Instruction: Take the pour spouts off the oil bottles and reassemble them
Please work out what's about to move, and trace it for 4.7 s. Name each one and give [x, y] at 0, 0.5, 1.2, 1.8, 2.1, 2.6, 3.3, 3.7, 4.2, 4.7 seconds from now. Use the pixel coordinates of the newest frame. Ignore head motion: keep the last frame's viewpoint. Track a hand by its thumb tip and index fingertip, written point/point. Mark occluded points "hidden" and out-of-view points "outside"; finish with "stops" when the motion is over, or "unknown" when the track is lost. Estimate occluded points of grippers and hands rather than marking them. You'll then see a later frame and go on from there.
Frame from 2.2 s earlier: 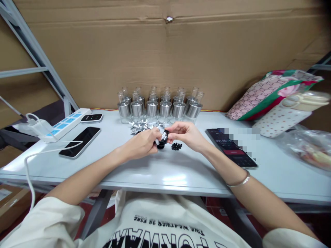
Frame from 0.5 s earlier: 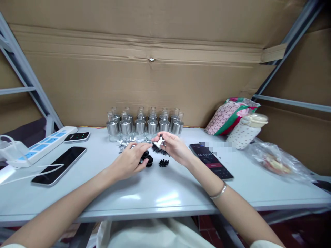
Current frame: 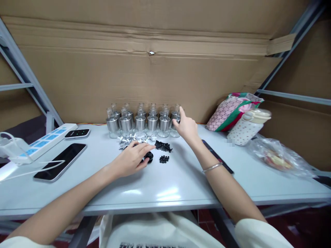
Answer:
glass oil bottle with steel sleeve: [175, 125] [178, 126] [157, 162] [154, 166] [155, 166] [155, 165] [155, 165] [159, 169] stops
steel pour spout with black stopper: hidden hidden [177, 141] [172, 140] [157, 136] [155, 137] [153, 141] [159, 146] [158, 148] [156, 151]
left hand: [147, 156]/[155, 149] [148, 157]/[155, 150] [155, 179]/[155, 144] [156, 178]/[155, 154] [157, 177]/[155, 154] [159, 178]/[158, 157] [157, 176]/[157, 154] [160, 181]/[160, 157] stops
right hand: [175, 120]/[181, 108] [179, 118]/[184, 115] [160, 138]/[170, 141] [172, 126]/[173, 126] [151, 118]/[154, 118] [147, 117]/[150, 123] [143, 119]/[140, 118] [155, 103]/[146, 116] [166, 108]/[160, 134] [160, 124]/[158, 143]

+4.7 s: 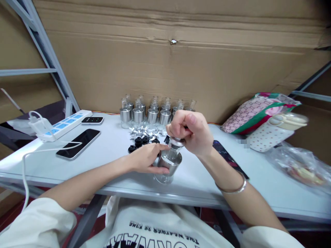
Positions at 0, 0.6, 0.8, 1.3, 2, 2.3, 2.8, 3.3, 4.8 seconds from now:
glass oil bottle with steel sleeve: [169, 163] [169, 163] [171, 161] [200, 151] [194, 128] [190, 122] stops
steel pour spout with black stopper: [177, 142] [177, 144] [179, 142] [211, 134] [204, 118] [202, 113] [199, 106] stops
left hand: [169, 173]/[170, 150] [169, 172]/[170, 150] [170, 172]/[171, 148] [167, 169]/[175, 155] [166, 168]/[174, 156] [166, 169]/[171, 160] [166, 167]/[162, 166] [166, 169]/[163, 167] [161, 147]/[161, 137]
right hand: [186, 114]/[178, 135] [182, 126]/[174, 142] [180, 125]/[177, 138] [205, 115]/[210, 128] [197, 101]/[200, 107] [191, 98]/[193, 103] [169, 129]/[168, 130] [163, 135]/[164, 136] [161, 146]/[165, 145]

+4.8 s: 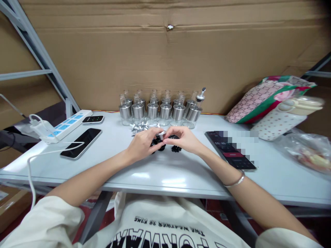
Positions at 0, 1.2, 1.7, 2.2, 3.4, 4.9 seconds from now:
left hand: [163, 141]/[162, 132] [167, 152]/[170, 145] stops
right hand: [162, 141]/[166, 139] [176, 143]/[174, 145] [175, 143]/[172, 144] [170, 141]/[167, 143] [168, 143]/[168, 147] [174, 135]/[172, 131]

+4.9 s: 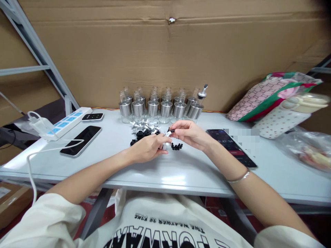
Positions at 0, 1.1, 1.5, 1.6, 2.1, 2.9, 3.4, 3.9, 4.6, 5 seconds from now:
steel pour spout nozzle: [168, 134] [168, 140] [171, 121] [171, 121] [168, 121] [170, 121] [170, 123] [164, 131] [166, 129] [163, 135]
black round spout stopper: hidden hidden [158, 135] [158, 135] [158, 135] [158, 128] [156, 131] [157, 134] stops
left hand: [168, 152]/[170, 144] [169, 155]/[172, 149] [149, 125]/[151, 121] [144, 122]/[148, 118] [150, 127]/[152, 124] [156, 131]/[159, 128] [156, 130]/[156, 127] [157, 133]/[158, 132] stops
right hand: [175, 133]/[173, 128] [174, 136]/[165, 138] [178, 117]/[173, 119] [178, 117]/[174, 117] [175, 121]/[172, 117] [176, 118]/[173, 118] [173, 120]/[172, 121] [166, 129]/[166, 129] [168, 127]/[168, 127] [167, 133]/[165, 133]

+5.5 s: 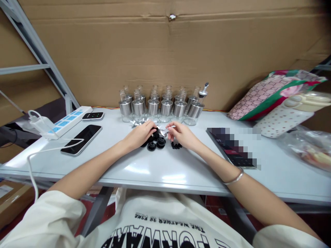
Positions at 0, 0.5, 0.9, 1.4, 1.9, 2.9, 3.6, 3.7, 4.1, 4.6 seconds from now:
steel pour spout nozzle: [164, 132] [167, 128] [169, 125] [172, 124] [171, 123] [170, 126] [170, 131] stops
black round spout stopper: [156, 132] [156, 151] [167, 176] [157, 133] [157, 127] [164, 127] [166, 134] stops
left hand: [155, 129]/[156, 130] [159, 132]/[158, 132] [174, 183]/[174, 172] [163, 138]/[161, 132] [158, 132]/[161, 121] [164, 130]/[160, 128] [166, 137]/[172, 128] [167, 137]/[172, 129] stops
right hand: [167, 128]/[167, 129] [171, 123]/[173, 124] [173, 120]/[175, 122] [175, 119]/[175, 120] [175, 119]/[175, 121] [171, 122]/[172, 124] [169, 125]/[170, 128] stops

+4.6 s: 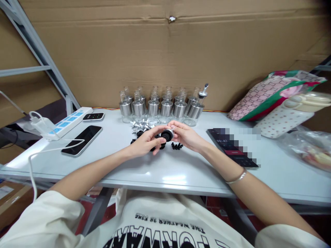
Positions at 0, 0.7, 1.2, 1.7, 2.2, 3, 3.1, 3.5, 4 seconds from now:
steel pour spout nozzle: [171, 132] [170, 132] [170, 132] [166, 129] hidden hidden hidden hidden [161, 133]
black round spout stopper: [167, 136] [166, 135] [166, 137] [160, 130] [162, 131] [162, 134] [162, 134] [162, 135] [161, 138]
left hand: [169, 140]/[170, 130] [167, 139]/[170, 132] [167, 140]/[169, 133] [165, 133]/[159, 128] [162, 132]/[163, 128] [165, 136]/[160, 133] [165, 137]/[159, 133] [163, 139]/[159, 134] [161, 144]/[159, 137]
right hand: [168, 126]/[170, 129] [166, 131]/[168, 133] [166, 130]/[168, 134] [165, 129]/[167, 129] [164, 133]/[166, 129] [164, 137]/[163, 132] [163, 138]/[163, 132] [164, 139]/[163, 133] [165, 142]/[166, 137]

